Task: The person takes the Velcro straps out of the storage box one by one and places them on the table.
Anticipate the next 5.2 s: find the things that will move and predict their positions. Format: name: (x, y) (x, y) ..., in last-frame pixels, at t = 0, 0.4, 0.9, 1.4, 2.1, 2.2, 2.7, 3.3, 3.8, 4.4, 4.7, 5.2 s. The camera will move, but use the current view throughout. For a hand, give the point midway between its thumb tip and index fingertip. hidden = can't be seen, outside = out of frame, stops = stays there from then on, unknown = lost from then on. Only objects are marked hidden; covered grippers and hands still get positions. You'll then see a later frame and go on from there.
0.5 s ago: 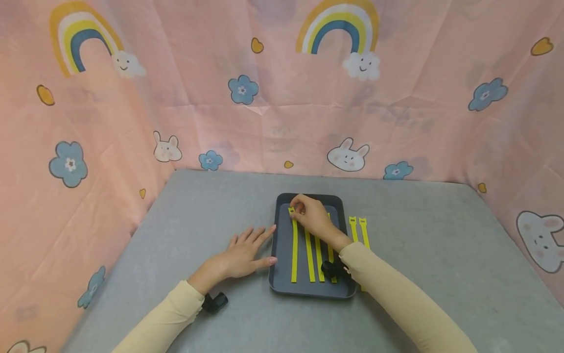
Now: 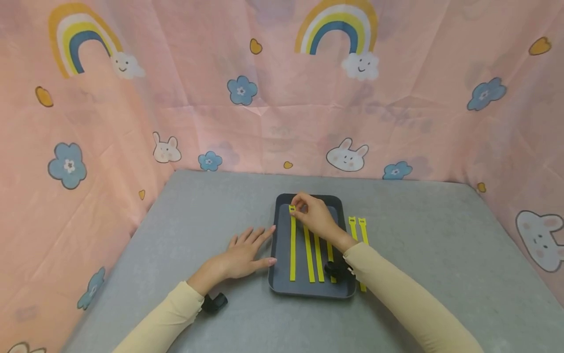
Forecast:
yellow Velcro strap: (293, 243) (293, 241) (292, 239) (291, 232) (304, 218) (308, 218) (340, 212) (372, 202) (390, 203) (407, 216) (405, 229) (395, 249)
right hand: (299, 209) (300, 207) (298, 202) (300, 198) (316, 186) (321, 185) (357, 175) (398, 168) (420, 168) (433, 181) (428, 193) (408, 212)

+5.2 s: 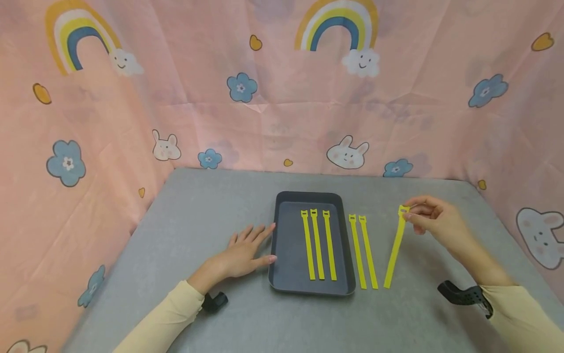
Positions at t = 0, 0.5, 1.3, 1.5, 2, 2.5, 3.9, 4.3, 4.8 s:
yellow Velcro strap: (396, 247) (392, 248) (383, 246) (383, 245) (381, 248) (382, 250) stops
right hand: (409, 210) (396, 210) (383, 211) (383, 211) (381, 215) (379, 218) (381, 213) (376, 200) (357, 196)

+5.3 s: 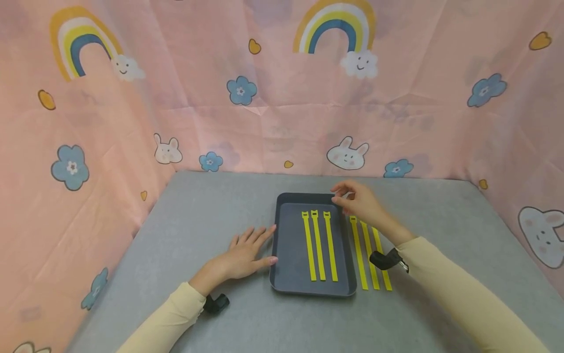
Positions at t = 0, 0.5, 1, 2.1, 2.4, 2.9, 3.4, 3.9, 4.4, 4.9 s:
right hand: (339, 195) (323, 200) (316, 205) (313, 213) (312, 213) (311, 213) (312, 214) (312, 215) (310, 215) (307, 213)

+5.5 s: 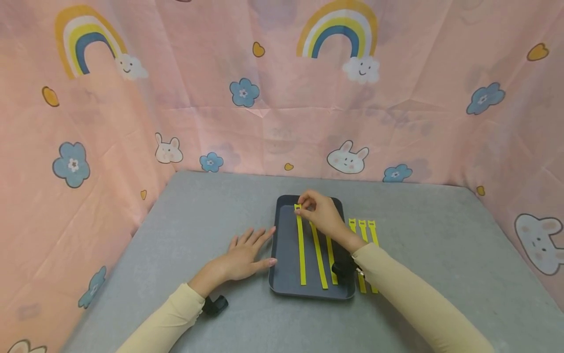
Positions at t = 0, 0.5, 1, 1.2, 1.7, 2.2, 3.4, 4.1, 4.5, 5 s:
yellow Velcro strap: (301, 245) (301, 237) (305, 225) (305, 224) (315, 219) (330, 218) (393, 242) (402, 256) (397, 254) (391, 254)
right hand: (304, 208) (307, 200) (311, 192) (314, 189) (327, 183) (343, 181) (406, 203) (409, 217) (403, 213) (395, 213)

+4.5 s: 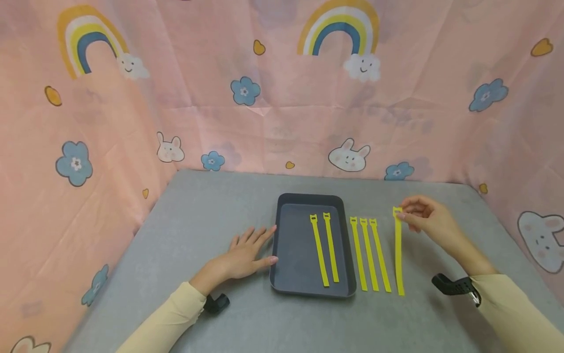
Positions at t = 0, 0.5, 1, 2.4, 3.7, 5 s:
yellow Velcro strap: (398, 252) (392, 251) (390, 252) (388, 253) (388, 254) (383, 239)
right hand: (404, 212) (397, 211) (394, 215) (389, 220) (389, 220) (358, 201)

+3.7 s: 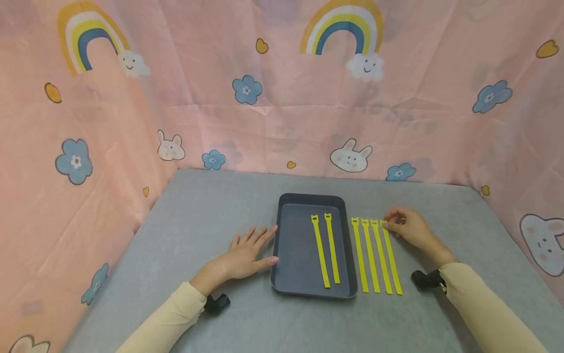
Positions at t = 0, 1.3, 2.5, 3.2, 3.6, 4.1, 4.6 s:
yellow Velcro strap: (391, 257) (389, 245) stops
right hand: (390, 221) (360, 202) (326, 211) (322, 219) (318, 223) (312, 225) (310, 221)

